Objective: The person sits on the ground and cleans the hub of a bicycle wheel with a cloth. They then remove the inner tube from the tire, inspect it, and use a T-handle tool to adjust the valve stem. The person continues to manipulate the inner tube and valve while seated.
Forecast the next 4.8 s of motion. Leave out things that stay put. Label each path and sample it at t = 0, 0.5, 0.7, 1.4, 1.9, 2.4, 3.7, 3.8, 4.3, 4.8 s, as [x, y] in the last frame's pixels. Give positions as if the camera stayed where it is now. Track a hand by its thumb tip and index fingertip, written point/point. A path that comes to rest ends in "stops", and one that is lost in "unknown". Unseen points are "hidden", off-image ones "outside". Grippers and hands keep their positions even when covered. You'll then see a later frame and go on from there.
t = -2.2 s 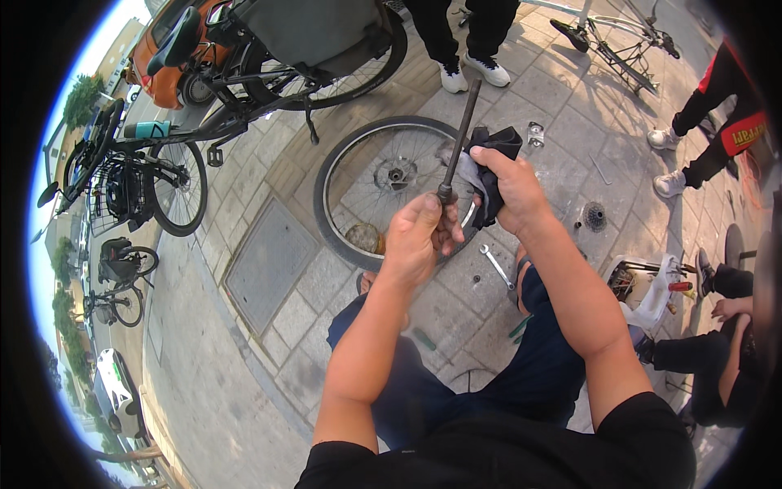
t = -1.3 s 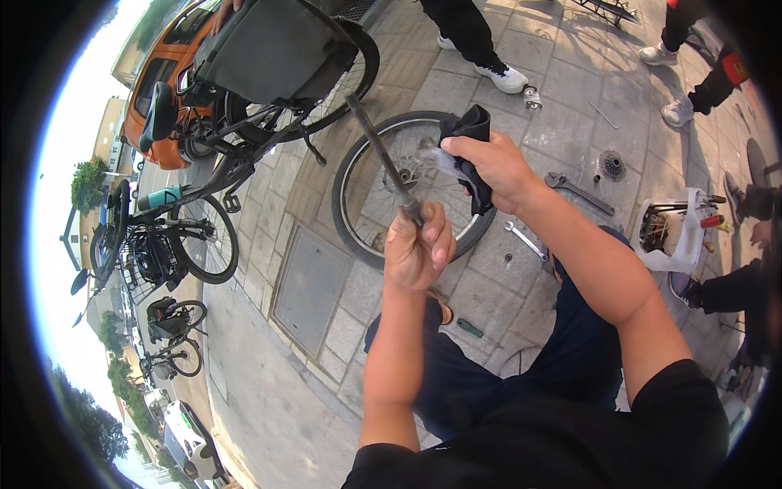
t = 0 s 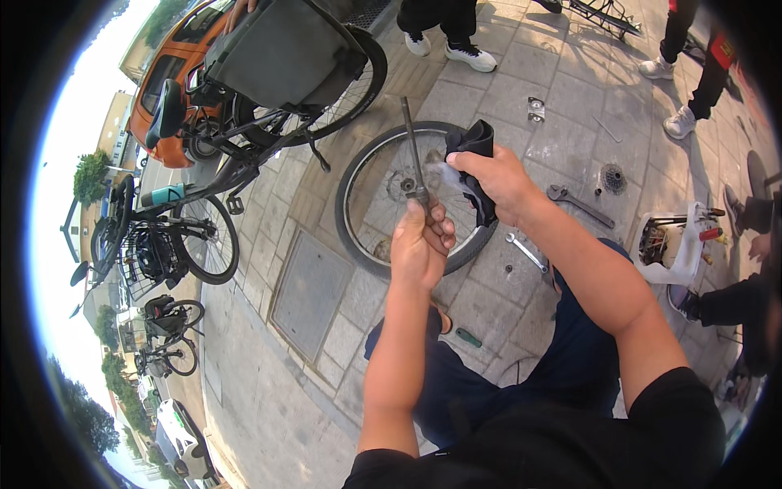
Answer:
dark metal hub axle with cone nut: [414, 159] [419, 159] [418, 159] [411, 175] [414, 175] [443, 173] [483, 240] [483, 239] [479, 237] [488, 248]
black and grey cloth rag: [472, 167] [472, 166] [471, 166] [475, 226] [517, 313] [532, 319] stops
left hand: [408, 200]/[432, 200] [411, 201]/[434, 200] [411, 201]/[434, 200] [400, 214]/[424, 216] [403, 215]/[428, 216] [429, 209]/[450, 214] [470, 242]/[476, 231] [469, 242]/[475, 231] [464, 240]/[466, 229] [487, 256]/[485, 245]
right hand: [452, 157]/[452, 160] [451, 158]/[453, 160] [452, 158]/[452, 159] [468, 247]/[484, 229] [530, 329]/[525, 308] [472, 181]/[462, 190] [517, 208]/[535, 224] [517, 213]/[535, 228] [513, 234]/[522, 241] [506, 214]/[527, 227]

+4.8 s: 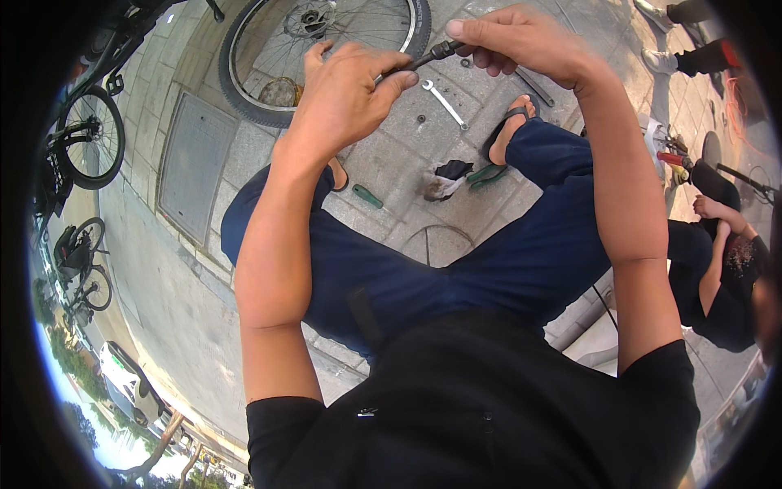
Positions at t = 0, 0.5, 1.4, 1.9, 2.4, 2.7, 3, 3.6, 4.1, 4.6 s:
dark metal hub axle with cone nut: [409, 66] [333, 17] [284, 44] [264, 53] [253, 50] [257, 57] [260, 65] [316, 53] [176, 105] [168, 142]
left hand: [405, 77]/[404, 65] [342, 37]/[330, 26] [296, 42]/[287, 35] [272, 45]/[269, 43] [262, 42]/[255, 39] [264, 52]/[261, 51] [270, 57]/[264, 55] [324, 63]/[311, 49] [189, 97]/[190, 88] [179, 135]/[175, 125]
right hand: [445, 23]/[469, 51] outside [661, 194]/[653, 191] [659, 181]/[647, 181] [618, 197]/[604, 198] [554, 213]/[543, 218] [538, 161]/[536, 170] [503, 98]/[511, 105] [515, 101]/[522, 107] [571, 194]/[569, 199]

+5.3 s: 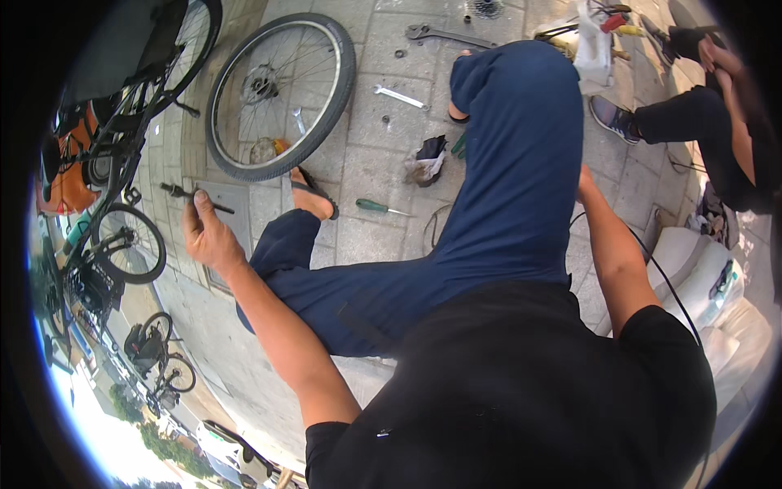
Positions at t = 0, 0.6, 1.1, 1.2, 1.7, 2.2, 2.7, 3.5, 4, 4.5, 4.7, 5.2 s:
dark metal hub axle with cone nut: [198, 199] [190, 179] [217, 102] [219, 96] [271, 56] [270, 49] [249, 74] [241, 74] [220, 95] [195, 133] [184, 155] [184, 167]
flat black cone wrench: [539, 92] [539, 92] [530, 81] [526, 80] [508, 76] outside [272, 59] [277, 81] [244, 125] [232, 147] [229, 165] [223, 175]
left hand: [201, 195]/[199, 193] [191, 172]/[187, 169] [220, 96]/[222, 93] [224, 91]/[225, 88] [278, 64]/[267, 59] [282, 55]/[271, 60] [260, 86]/[257, 85] [248, 94]/[236, 84] [201, 106]/[221, 84] [178, 141]/[196, 122] [171, 157]/[200, 146] [169, 167]/[187, 151]
right hand: [554, 163]/[554, 167] [552, 175]/[553, 183] [533, 114]/[541, 113] [531, 115]/[540, 111] [508, 101]/[510, 110] outside [361, 47]/[376, 38] [335, 78]/[331, 78] [292, 130]/[290, 117] [270, 162]/[271, 140] [255, 182]/[258, 161] [424, 88]/[432, 88]

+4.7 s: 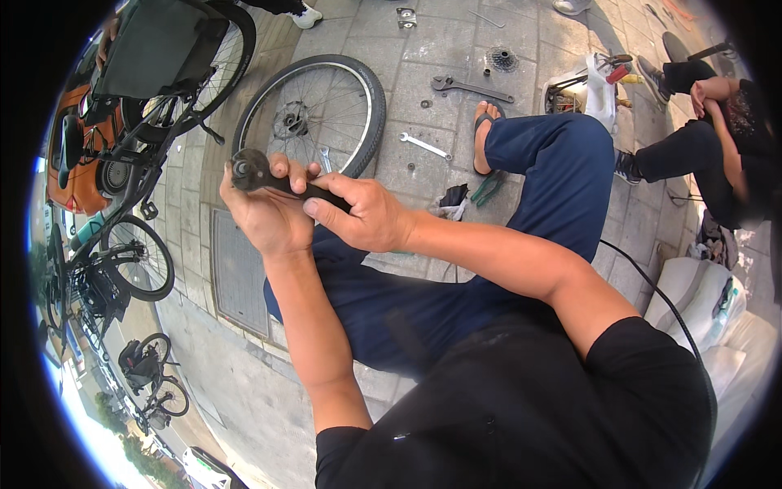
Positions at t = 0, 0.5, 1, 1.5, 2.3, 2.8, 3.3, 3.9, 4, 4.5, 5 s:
dark metal hub axle with cone nut: [244, 170] [235, 184] [214, 223] [213, 261] [219, 259] [220, 245] [246, 197] [260, 181] [261, 182] [269, 179] [276, 170]
flat black cone wrench: [296, 187] [277, 202] [253, 230] [245, 267] [246, 264] [250, 252] [293, 210] [296, 162] [298, 161] [299, 159] [312, 153]
silver open-ended wrench: [326, 160] [326, 160] [326, 160] [326, 166] [367, 198] [378, 204] [376, 147] [340, 170] [339, 171] [337, 172] [351, 162]
left hand: [229, 169]/[263, 164] [219, 181]/[240, 169] [202, 225]/[216, 194] [205, 267]/[216, 249] [216, 263]/[227, 248] [212, 251]/[222, 226] [238, 186]/[256, 185] [275, 161]/[271, 160] [277, 163]/[272, 161] [285, 159]/[279, 159] [299, 150]/[290, 151]
right hand: [311, 210]/[311, 191] [448, 138]/[454, 138] [411, 206]/[407, 199] [357, 201]/[345, 190] [396, 216]/[389, 207] [406, 218]/[407, 211] [363, 134]/[363, 133] [372, 190]/[388, 200] [367, 194]/[389, 201] [361, 193]/[383, 199] [369, 181]/[388, 187]

